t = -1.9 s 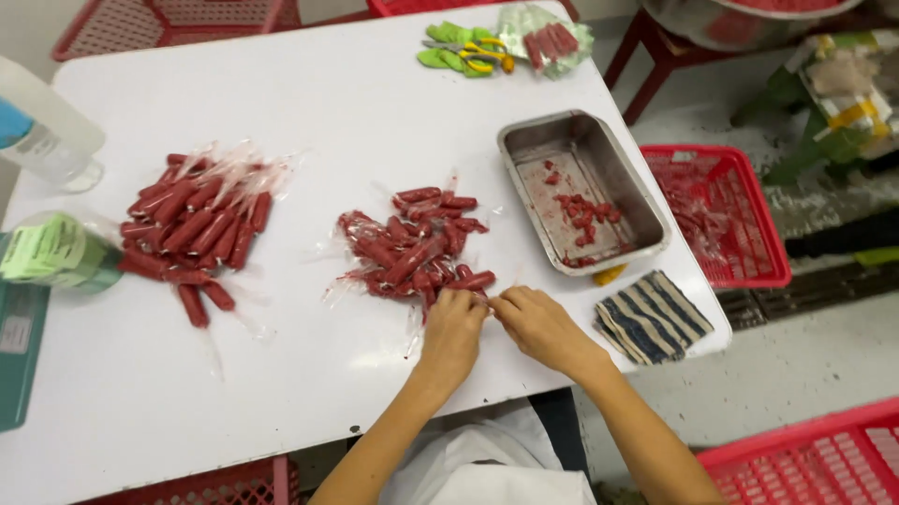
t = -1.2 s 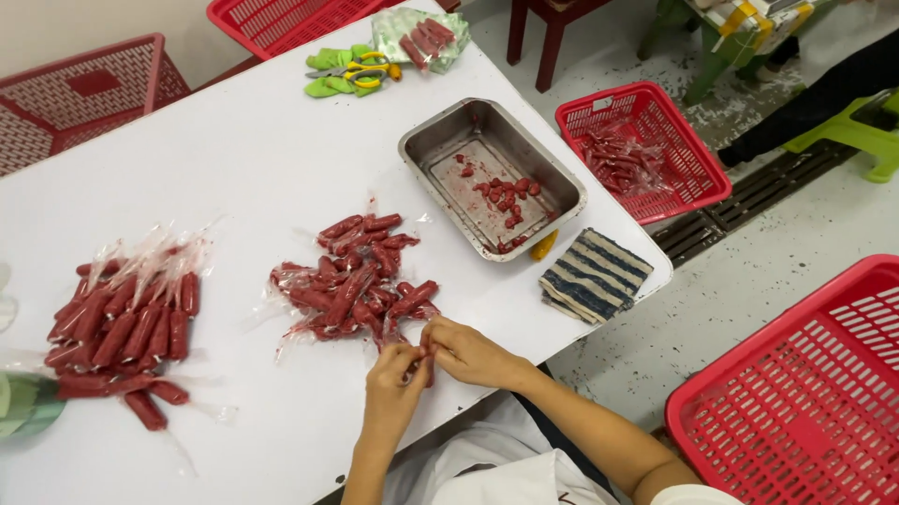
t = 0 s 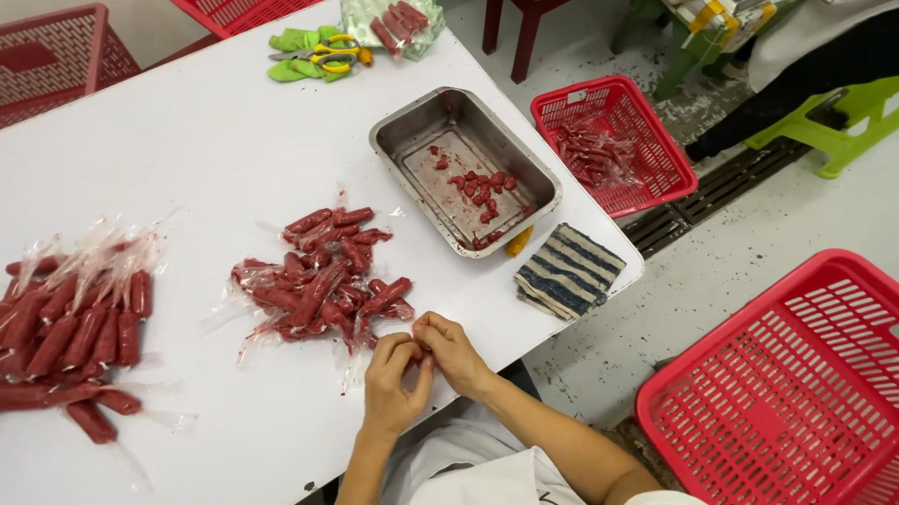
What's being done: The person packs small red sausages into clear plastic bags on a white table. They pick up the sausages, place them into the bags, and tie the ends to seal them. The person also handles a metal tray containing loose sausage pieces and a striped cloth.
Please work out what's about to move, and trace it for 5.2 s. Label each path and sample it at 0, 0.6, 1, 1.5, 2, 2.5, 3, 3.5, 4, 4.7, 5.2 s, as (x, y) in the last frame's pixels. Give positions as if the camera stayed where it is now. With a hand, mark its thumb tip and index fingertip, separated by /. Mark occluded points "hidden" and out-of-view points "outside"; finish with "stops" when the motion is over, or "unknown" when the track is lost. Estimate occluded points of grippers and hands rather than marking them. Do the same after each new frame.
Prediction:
red sausage in clear plastic wrap: (420, 359) (369, 359) (287, 365) (183, 372) stops
red sausage in clear plastic wrap: (388, 296) (388, 296) (388, 296) (396, 351) (379, 373) (407, 371) (440, 368) (382, 406) (397, 364) (408, 374) (411, 378)
left hand: (425, 355)/(420, 358) (373, 366)/(376, 363) (168, 349)/(143, 335) (381, 340)/(378, 321) (359, 342)/(379, 351) (372, 339)/(383, 339) (441, 329)/(432, 348) (375, 376)/(383, 397) (397, 372)/(401, 369) (407, 353)/(405, 347) (403, 355)/(398, 361)
right hand: (415, 329)/(419, 337) (399, 286)/(393, 298) (373, 346)/(369, 345) (395, 281)/(384, 290) (399, 281)/(391, 247) (394, 329)/(395, 324) (462, 300)/(466, 290) (466, 196)/(462, 181) (417, 335)/(403, 341) (407, 342)/(407, 354) (407, 344)/(390, 332)

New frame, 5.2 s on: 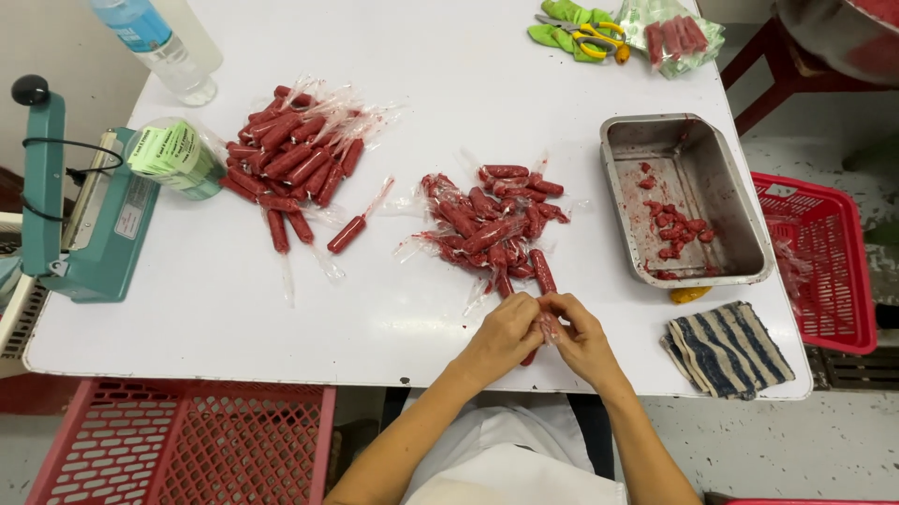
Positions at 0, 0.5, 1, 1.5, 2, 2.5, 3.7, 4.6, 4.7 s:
red sausage in clear plastic wrap: (532, 348) (530, 328) (527, 331) (502, 290) (313, 210) stops
red sausage in clear plastic wrap: hidden hidden hidden hidden (537, 176) (566, 303) (568, 324) (529, 316) (528, 316)
left hand: (538, 324)/(534, 327) (524, 318)/(524, 326) (538, 337)/(528, 340) (512, 290)/(514, 291) (431, 225)/(436, 205) (588, 259)/(597, 273) (574, 312)/(579, 326) (551, 291)/(553, 308) (549, 306)/(555, 300)
right hand: (547, 317)/(537, 299) (536, 321)/(527, 308) (542, 311)/(535, 320) (561, 235)/(545, 250) (558, 175)/(558, 174) (603, 241)/(592, 240) (607, 296)/(615, 301) (599, 278)/(590, 254) (558, 308)/(544, 280)

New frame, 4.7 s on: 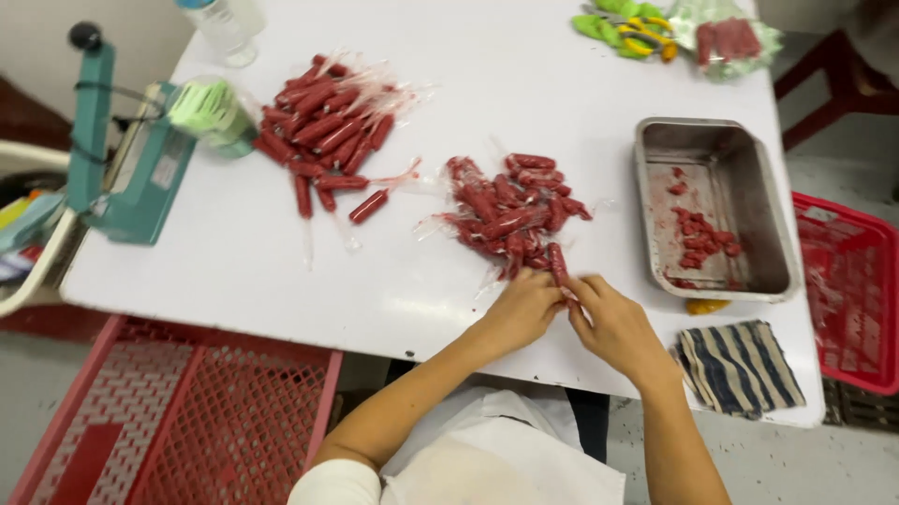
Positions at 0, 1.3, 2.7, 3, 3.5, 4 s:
red sausage in clear plastic wrap: (543, 309) (543, 314) (536, 317) (478, 256) (393, 167) (393, 167)
red sausage in clear plastic wrap: hidden hidden hidden hidden (488, 194) (506, 312)
left hand: (564, 302)/(570, 297) (545, 309)/(541, 304) (545, 324)/(548, 318) (383, 192)/(394, 158) (483, 160)/(487, 158) (516, 224)/(524, 222)
right hand: (572, 305)/(562, 276) (553, 310)/(557, 301) (587, 288)/(588, 292) (568, 298)/(561, 297) (554, 305)/(547, 304) (518, 220)/(495, 199)

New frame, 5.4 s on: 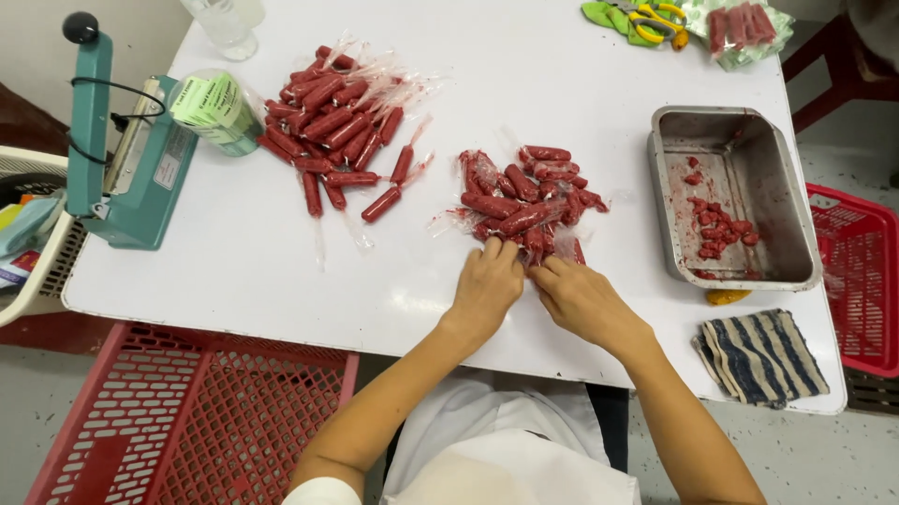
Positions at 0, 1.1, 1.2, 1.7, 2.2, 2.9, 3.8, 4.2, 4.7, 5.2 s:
red sausage in clear plastic wrap: hidden (543, 328) (546, 333) (559, 319) (554, 311) (575, 335) (573, 334) (470, 252) (359, 164) (359, 164)
red sausage in clear plastic wrap: (576, 252) (576, 252) (576, 252) (576, 252) (576, 252) (576, 252) (576, 252) (576, 252) (566, 310) (601, 313)
left hand: (508, 269)/(511, 274) (549, 306)/(547, 302) (554, 312)/(551, 311) (556, 305)/(557, 309) (550, 301)/(550, 308) (587, 332)/(580, 333) (574, 334)/(577, 333) (423, 183)/(424, 157) (582, 297)/(584, 266) (614, 305)/(624, 302)
right hand: (543, 287)/(532, 279) (561, 313)/(549, 307) (568, 312)/(559, 311) (563, 313)/(560, 303) (563, 307)/(553, 294) (594, 309)/(586, 321) (644, 287)/(641, 294) (587, 311)/(566, 274) (623, 275)/(623, 269) (640, 310)/(614, 287)

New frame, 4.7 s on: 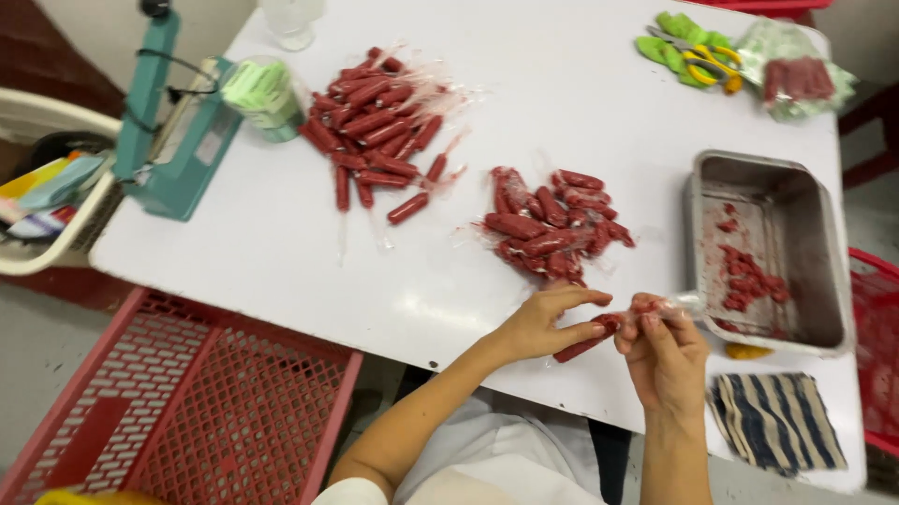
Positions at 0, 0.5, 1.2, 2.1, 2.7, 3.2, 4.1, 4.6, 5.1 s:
red sausage in clear plastic wrap: (582, 341) (619, 350) (635, 337) (583, 335) (574, 379) (569, 350) (557, 356) (558, 353) (555, 331)
left hand: (602, 332)/(608, 300) (634, 345)/(644, 343) (642, 330)/(641, 341) (613, 310)/(604, 325) (551, 358)/(554, 345) (572, 341)/(569, 347) (570, 340)/(579, 341) (585, 350)/(579, 354) (567, 335)/(570, 332)
right hand: (647, 316)/(648, 309) (661, 355)/(637, 327) (646, 337)/(655, 316) (762, 280)/(768, 275) (546, 367)/(534, 357) (590, 344)/(575, 340) (587, 349)/(583, 341) (589, 336)/(582, 345) (628, 336)/(620, 334)

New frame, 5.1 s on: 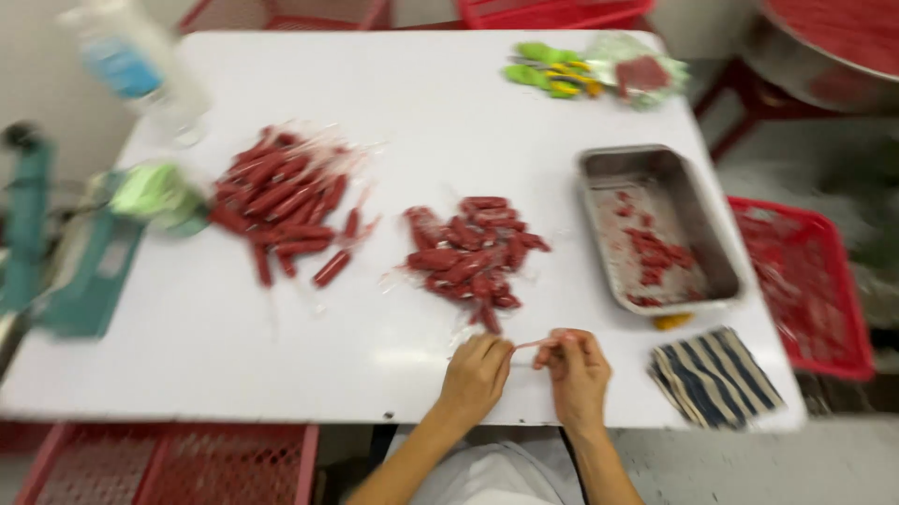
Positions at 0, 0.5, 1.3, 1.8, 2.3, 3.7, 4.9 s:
red sausage in clear plastic wrap: (503, 351) (329, 217) stops
red sausage in clear plastic wrap: (434, 260) (448, 251) (451, 337) (537, 362) (553, 331) (503, 305) (498, 337)
left hand: (509, 353)/(511, 349) (434, 258)/(453, 231) (454, 349)/(465, 317) (553, 358)/(553, 374) (544, 331)/(548, 341) (498, 323)/(503, 308) (496, 336)/(491, 337)
right hand: (565, 337)/(559, 337) (556, 352)/(551, 359) (481, 347)/(469, 315) (593, 323)/(573, 308) (570, 332)/(570, 337) (520, 334)/(507, 292) (504, 335)/(500, 319)

